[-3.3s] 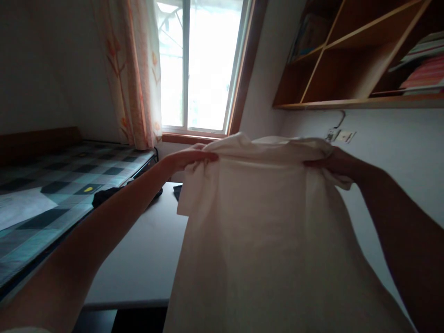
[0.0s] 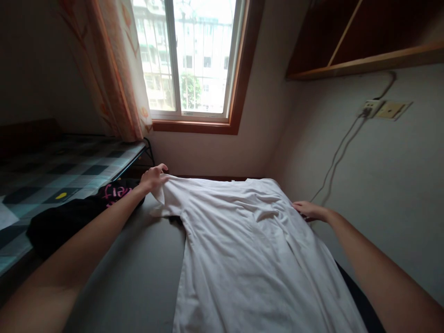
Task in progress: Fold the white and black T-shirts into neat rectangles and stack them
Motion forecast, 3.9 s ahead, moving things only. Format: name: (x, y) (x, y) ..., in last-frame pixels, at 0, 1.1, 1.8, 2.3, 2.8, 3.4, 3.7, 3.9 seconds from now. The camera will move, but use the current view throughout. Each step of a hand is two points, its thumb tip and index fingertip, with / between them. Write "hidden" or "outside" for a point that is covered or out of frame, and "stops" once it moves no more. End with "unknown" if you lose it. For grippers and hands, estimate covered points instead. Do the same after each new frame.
white T-shirt: (250, 248) (250, 275) (250, 292) (264, 308) (251, 277) (240, 268) (238, 258) (236, 257)
left hand: (168, 179)/(166, 172) (192, 233)/(197, 225) (183, 295)/(188, 275) outside/(181, 310) (175, 241)/(180, 233) (155, 218)/(158, 215) (152, 218)/(151, 222) (147, 214)/(149, 214)
right hand: (287, 205)/(288, 211) (316, 264)/(336, 273) (324, 280)/(337, 288) outside/(405, 329) (376, 273)/(382, 278) (244, 207)/(241, 207) (240, 211)/(237, 209) (240, 211)/(238, 210)

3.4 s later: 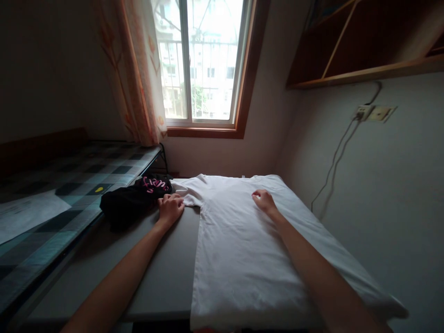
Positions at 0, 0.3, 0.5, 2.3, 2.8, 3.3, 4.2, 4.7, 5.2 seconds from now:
white T-shirt: (253, 240) (250, 235) (249, 234) (255, 230) stops
black T-shirt with pink lettering: (135, 201) (135, 201) (135, 201) (235, 198) (233, 195) (226, 191) (233, 195) (236, 193) (241, 209)
left hand: (182, 203)/(183, 202) (180, 202)/(179, 207) (177, 199)/(177, 200) (214, 200)/(213, 194) (203, 181)/(205, 177) unknown
right hand: (254, 196)/(251, 197) (250, 200)/(248, 199) (251, 200)/(248, 199) (268, 187)/(270, 184) (271, 188)/(277, 184) (240, 197)/(238, 197) (242, 213)/(242, 202) (265, 203)/(261, 195) (270, 189)/(271, 189)

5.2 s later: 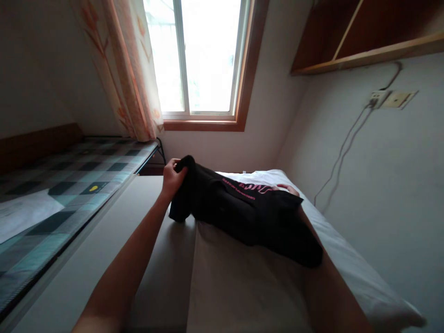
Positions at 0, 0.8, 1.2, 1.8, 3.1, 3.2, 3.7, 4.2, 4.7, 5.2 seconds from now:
black T-shirt with pink lettering: (243, 211) (235, 218) (233, 217) (245, 218) (244, 210) (246, 210) (245, 209) (237, 205) (236, 212) (236, 213)
left hand: (186, 167)/(183, 162) (203, 194)/(201, 183) (208, 186)/(208, 180) (236, 220)/(242, 197) (220, 187)/(214, 197) (222, 184)/(223, 207) (240, 207)/(233, 193) (208, 177)/(206, 173) (214, 202)/(211, 187) (215, 207)/(213, 183)
right hand: (273, 186)/(275, 186) (243, 203)/(242, 203) (243, 196)/(240, 192) (258, 193)/(253, 185) (272, 196)/(272, 194) (274, 198)/(272, 192) (259, 196)/(253, 189) (280, 182)/(274, 185) (264, 191)/(264, 193) (264, 192)/(264, 193)

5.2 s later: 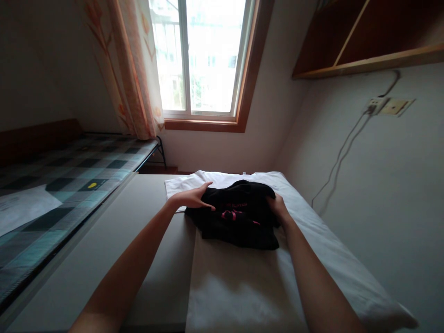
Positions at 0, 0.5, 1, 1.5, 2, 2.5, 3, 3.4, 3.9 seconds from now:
black T-shirt with pink lettering: (236, 214) (233, 204) (229, 204) (231, 208) (231, 199) (233, 198) (232, 194) (227, 198) (228, 204)
left hand: (215, 207)/(214, 183) (194, 185)/(200, 180) (197, 179)/(203, 175) (210, 214)/(211, 206) (200, 189)/(206, 183) (203, 184)/(201, 175) (193, 175)/(197, 172) (197, 182)/(198, 179) (199, 205)/(202, 192)
right hand: (264, 193)/(264, 195) (271, 191)/(269, 189) (259, 195)/(258, 189) (262, 188)/(260, 190) (256, 195)/(259, 194) (268, 191)/(267, 188) (264, 193)/(261, 184) (254, 198)/(252, 190) (262, 193)/(262, 187)

